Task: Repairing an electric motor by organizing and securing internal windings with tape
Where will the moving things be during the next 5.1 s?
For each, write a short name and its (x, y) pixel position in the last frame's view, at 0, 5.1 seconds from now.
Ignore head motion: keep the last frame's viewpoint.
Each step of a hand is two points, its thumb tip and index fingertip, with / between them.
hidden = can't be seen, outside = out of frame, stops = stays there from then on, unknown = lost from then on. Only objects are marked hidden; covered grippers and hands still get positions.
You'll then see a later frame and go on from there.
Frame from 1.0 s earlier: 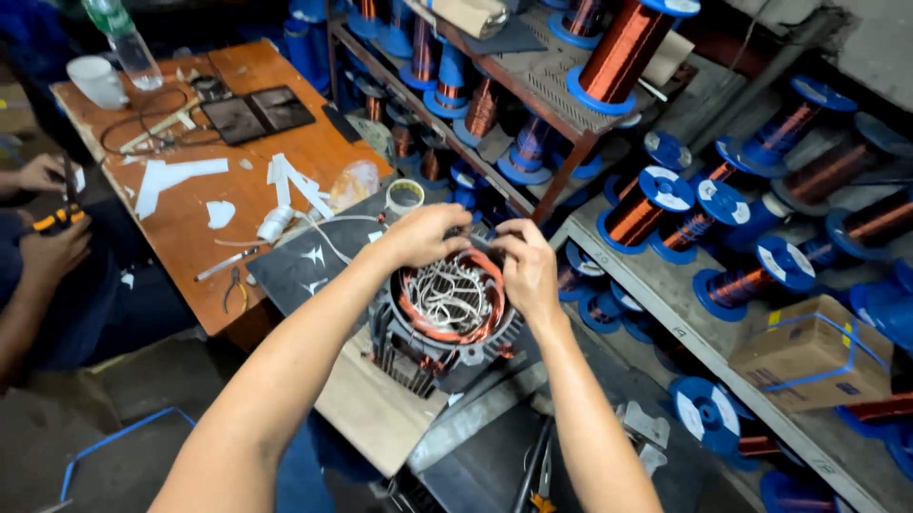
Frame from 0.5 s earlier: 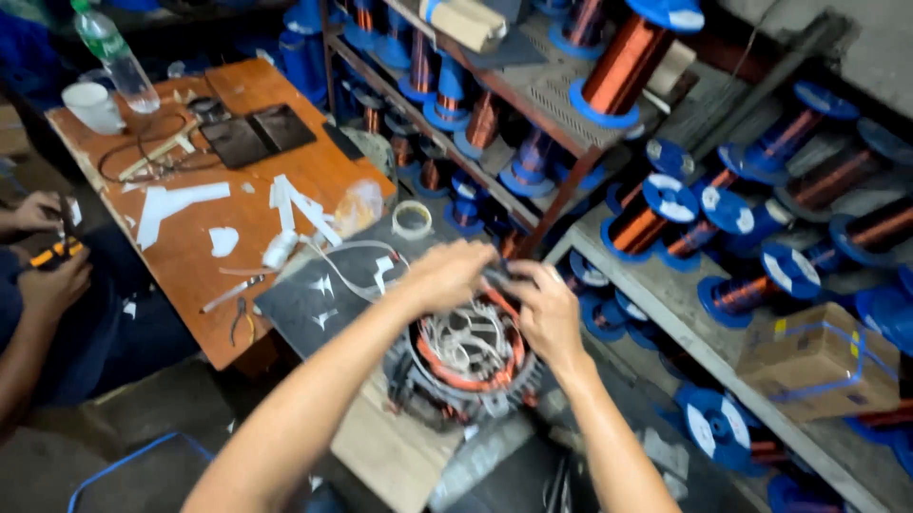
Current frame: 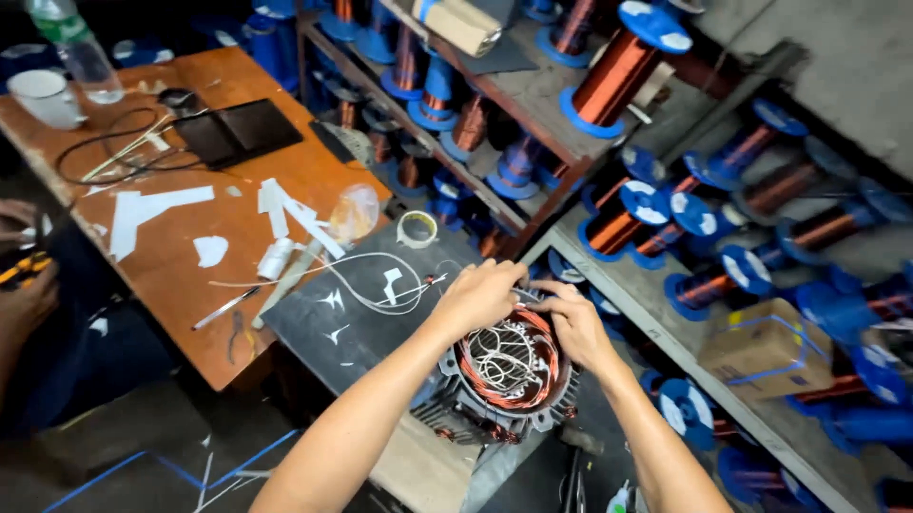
right hand: (558, 307)/(528, 307) (512, 327)/(497, 302)

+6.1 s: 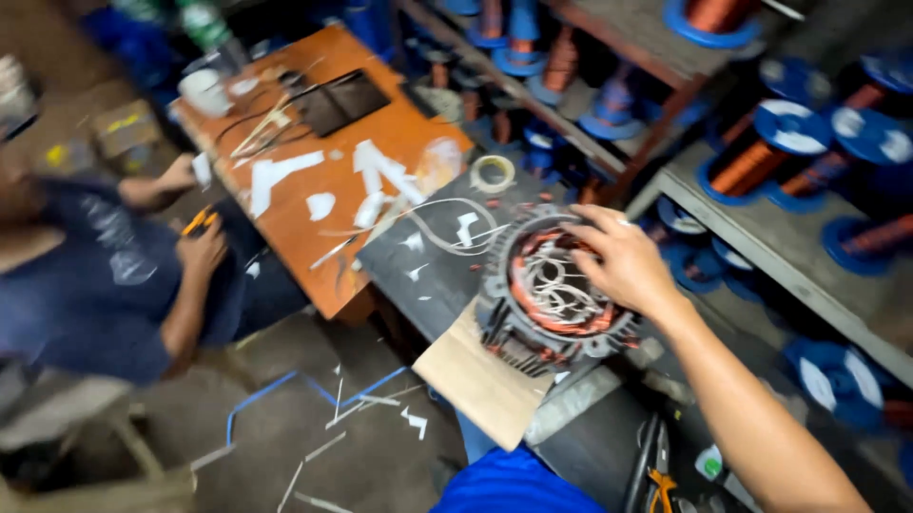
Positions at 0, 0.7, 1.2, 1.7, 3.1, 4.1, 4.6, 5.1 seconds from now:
right hand: (574, 254)/(563, 231) (616, 210)/(603, 204) (607, 260)/(615, 265) (616, 263)/(611, 259) (607, 267)/(600, 260) (604, 250)/(614, 244) (611, 250)/(615, 247) (608, 263)/(613, 255)

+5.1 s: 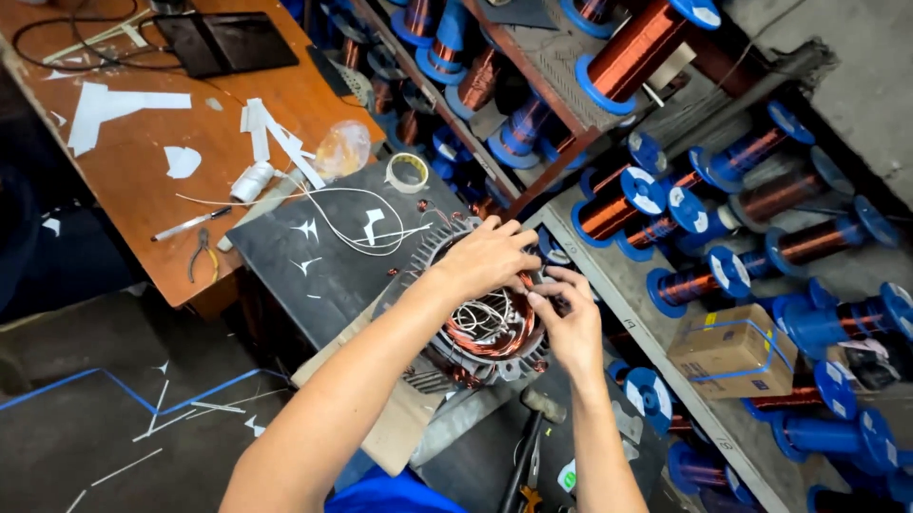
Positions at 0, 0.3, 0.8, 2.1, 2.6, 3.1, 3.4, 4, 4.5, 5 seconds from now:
right hand: (530, 294)/(535, 287) (530, 292)/(532, 287) (531, 290)/(537, 294) (534, 236)/(529, 221) (467, 243)/(466, 210) (469, 249)/(471, 212) (469, 249)/(471, 214) (469, 250)/(471, 216) (461, 245)/(463, 218) (463, 244)/(463, 214)

